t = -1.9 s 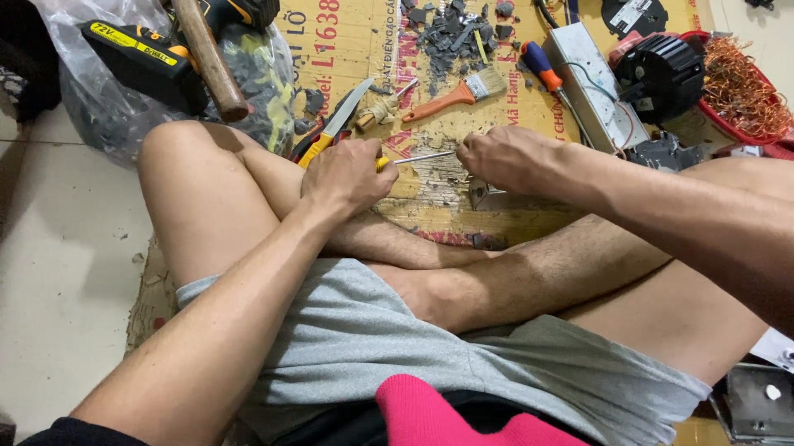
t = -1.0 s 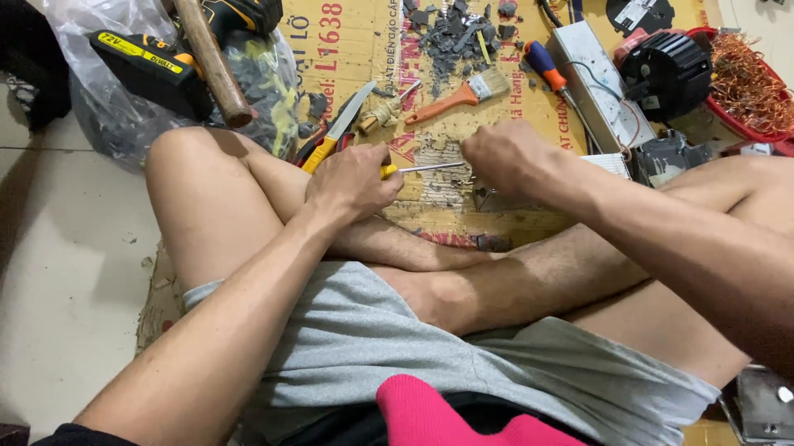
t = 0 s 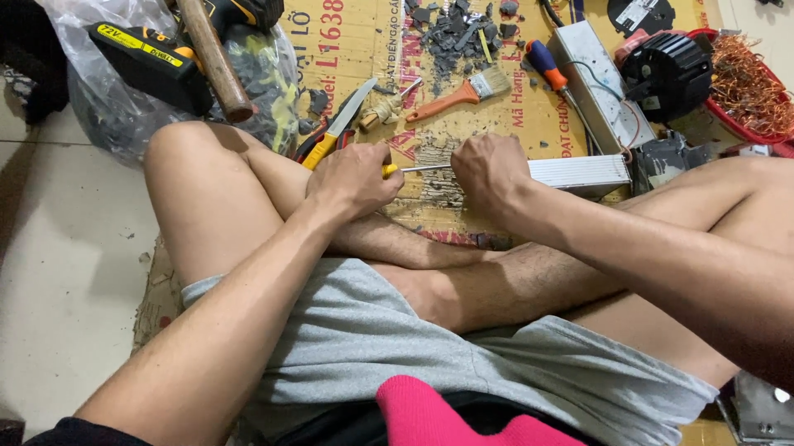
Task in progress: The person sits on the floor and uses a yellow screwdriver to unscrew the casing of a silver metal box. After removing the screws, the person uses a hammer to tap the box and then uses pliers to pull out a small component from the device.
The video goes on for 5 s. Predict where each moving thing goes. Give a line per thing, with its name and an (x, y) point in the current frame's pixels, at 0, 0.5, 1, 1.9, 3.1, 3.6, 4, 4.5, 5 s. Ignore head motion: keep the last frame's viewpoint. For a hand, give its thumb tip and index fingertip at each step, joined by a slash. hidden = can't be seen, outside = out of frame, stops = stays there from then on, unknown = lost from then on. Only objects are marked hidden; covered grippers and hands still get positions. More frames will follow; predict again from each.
yellow-handled screwdriver: (397, 170) (433, 173) stops
ribbed silver metal box: (552, 176) (550, 179) (566, 178) (558, 182) (563, 179) (563, 179) (555, 179) (548, 166) (558, 151)
chisel with cloth-wrapped handle: (388, 107) (388, 107) (388, 107) (388, 107) (388, 107) (388, 107) (388, 107) (388, 107) (431, 124)
left hand: (395, 175)/(378, 175) (414, 173)/(412, 163) (477, 171)/(479, 170) (472, 174)/(471, 171) (514, 157)/(516, 161) (514, 189)/(491, 148) (483, 204)/(478, 169) (448, 167)/(447, 138) (435, 132)/(423, 125)
right hand: (480, 166)/(489, 173) (515, 208)/(523, 159) (516, 206)/(525, 172) (511, 207)/(524, 172) (522, 159)/(522, 152) unknown

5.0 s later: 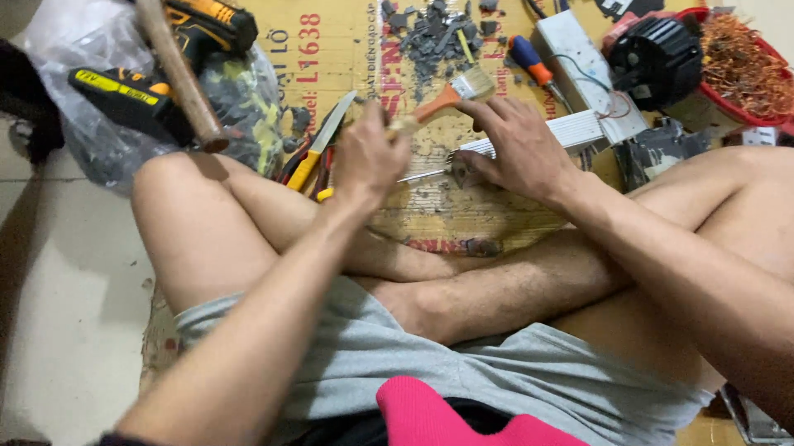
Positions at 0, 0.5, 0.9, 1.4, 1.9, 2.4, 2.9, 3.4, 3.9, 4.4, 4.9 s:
yellow-handled screwdriver: (402, 180) (402, 180) (375, 190) (378, 197) stops
ribbed silver metal box: (531, 141) (535, 159) stops
wooden-handled hammer: (171, 59) (171, 59) (171, 59) (171, 59) (175, 53) (311, 80) (478, 156) (462, 164) (444, 252) (365, 203) (331, 192)
chisel with cloth-wrapped handle: (399, 126) (524, 96) (506, 99) (496, 111) (494, 112) (491, 110) (490, 110) (483, 118) (483, 142) (479, 123) (520, 125)
left hand: (402, 134)/(390, 128) (383, 169)/(371, 168) (396, 204)/(389, 204) (357, 153)/(358, 156) (215, 79)/(168, 58) (337, 95)/(325, 86) (468, 153)/(446, 152) (461, 160)/(434, 182) (450, 186)/(427, 192) (414, 146)/(395, 172) (358, 156)/(347, 172)
right hand: (458, 160)/(454, 110) (501, 104)/(501, 105) (477, 123)/(489, 122) (466, 130)/(488, 120) (478, 132)/(483, 120) (475, 135)/(483, 126) (475, 142)/(486, 129) (476, 150)/(481, 113) (472, 158)/(487, 146) (457, 131)/(487, 130) (512, 105)/(509, 138)

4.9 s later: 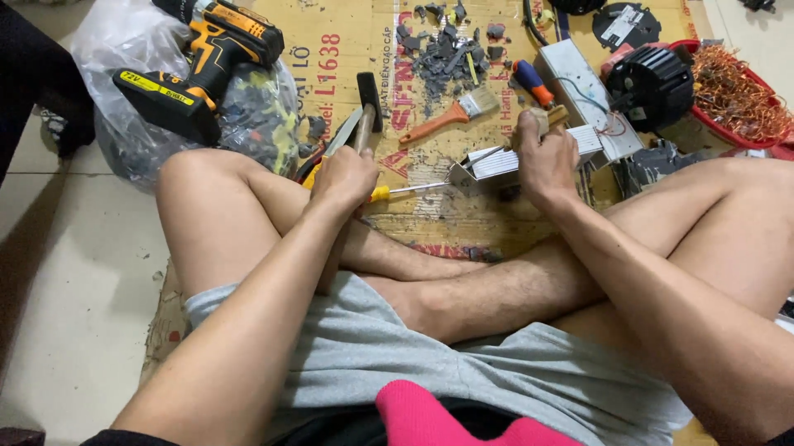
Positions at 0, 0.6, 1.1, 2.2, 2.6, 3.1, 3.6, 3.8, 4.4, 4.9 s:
ribbed silver metal box: (527, 155) (527, 155) (537, 147) (530, 145) (546, 139) (548, 153) (535, 159) (525, 167) (531, 159) (537, 161)
wooden-handled hammer: (351, 173) (364, 151) (346, 115) (346, 115) (346, 115) (323, 104) stops
red and black pliers: (316, 155) (316, 155) (316, 155) (349, 132) (356, 127) (365, 121) (359, 102) (329, 61) (444, 151) (476, 148)
chisel with cloth-wrapped handle: (526, 131) (554, 105) (499, 108) stops
left hand: (372, 154)/(359, 171) (374, 144)/(366, 154) (444, 166)/(445, 167) (381, 162)/(377, 158) (350, 160)/(331, 147) (358, 141)/(341, 151) (349, 134)/(349, 126) (322, 85)/(326, 72) (423, 186)/(423, 158) (466, 195)/(444, 172)
right hand: (519, 112)/(515, 145) (549, 82)/(555, 93) (484, 170)/(499, 134) (471, 166)/(498, 138) (493, 146)/(520, 123) (530, 108)/(525, 113) (519, 108)/(520, 113) (499, 122)/(504, 138) (507, 114)/(514, 148) (497, 128)/(520, 140)

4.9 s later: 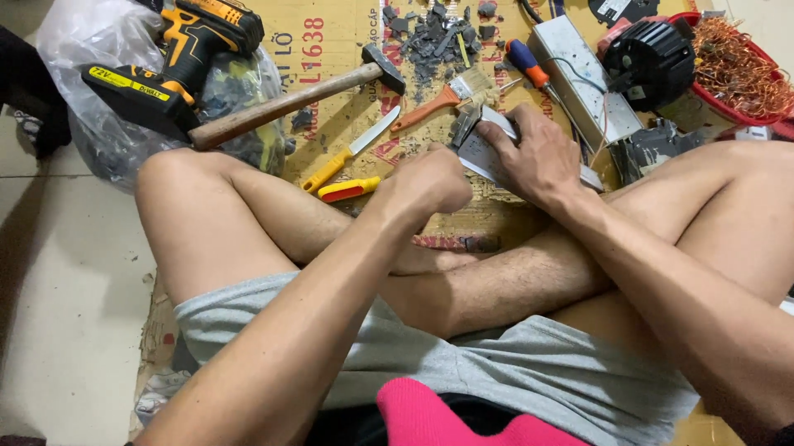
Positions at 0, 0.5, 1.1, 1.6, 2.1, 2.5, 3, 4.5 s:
ribbed silver metal box: (524, 156) (530, 163) (521, 162) (526, 160) (523, 173) (524, 164) (538, 165) (525, 179)
red and black pliers: (452, 147) (455, 166) (433, 163) (443, 158) (422, 163) (443, 158) (448, 157) (377, 128)
left hand: (456, 189)/(434, 165) (431, 191)/(444, 161) (410, 196)/(429, 160) (421, 181)/(435, 154) (397, 187)/(418, 153) (442, 186)/(429, 171) (415, 163)/(439, 145) (472, 177)/(457, 162)
right hand: (486, 118)/(511, 130) (502, 121)/(517, 131) (491, 117)/(505, 134) (503, 118)/(514, 134) (502, 110)/(516, 160) (504, 108)/(519, 144) (531, 99)/(525, 145) (492, 120)/(512, 168)

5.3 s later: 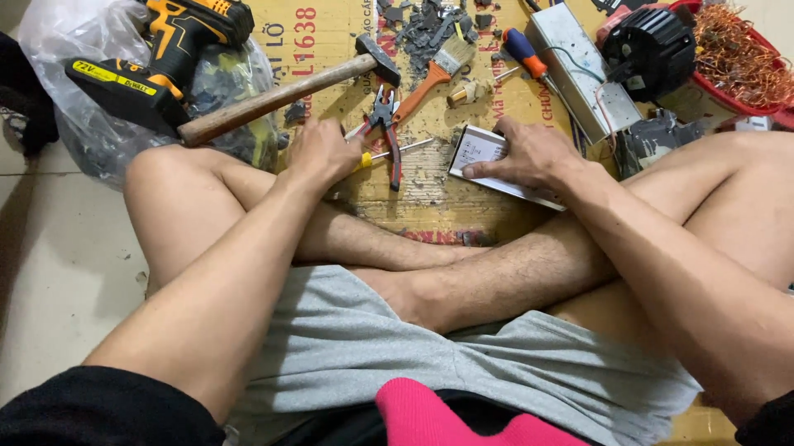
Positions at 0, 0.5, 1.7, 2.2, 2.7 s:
chisel with cloth-wrapped handle: (478, 89) (478, 89) (397, 178) (428, 174) (432, 161)
left hand: (362, 143)/(342, 144) (331, 130)/(314, 111) (418, 189)/(400, 181) (433, 177)/(432, 178) (438, 172)/(445, 173)

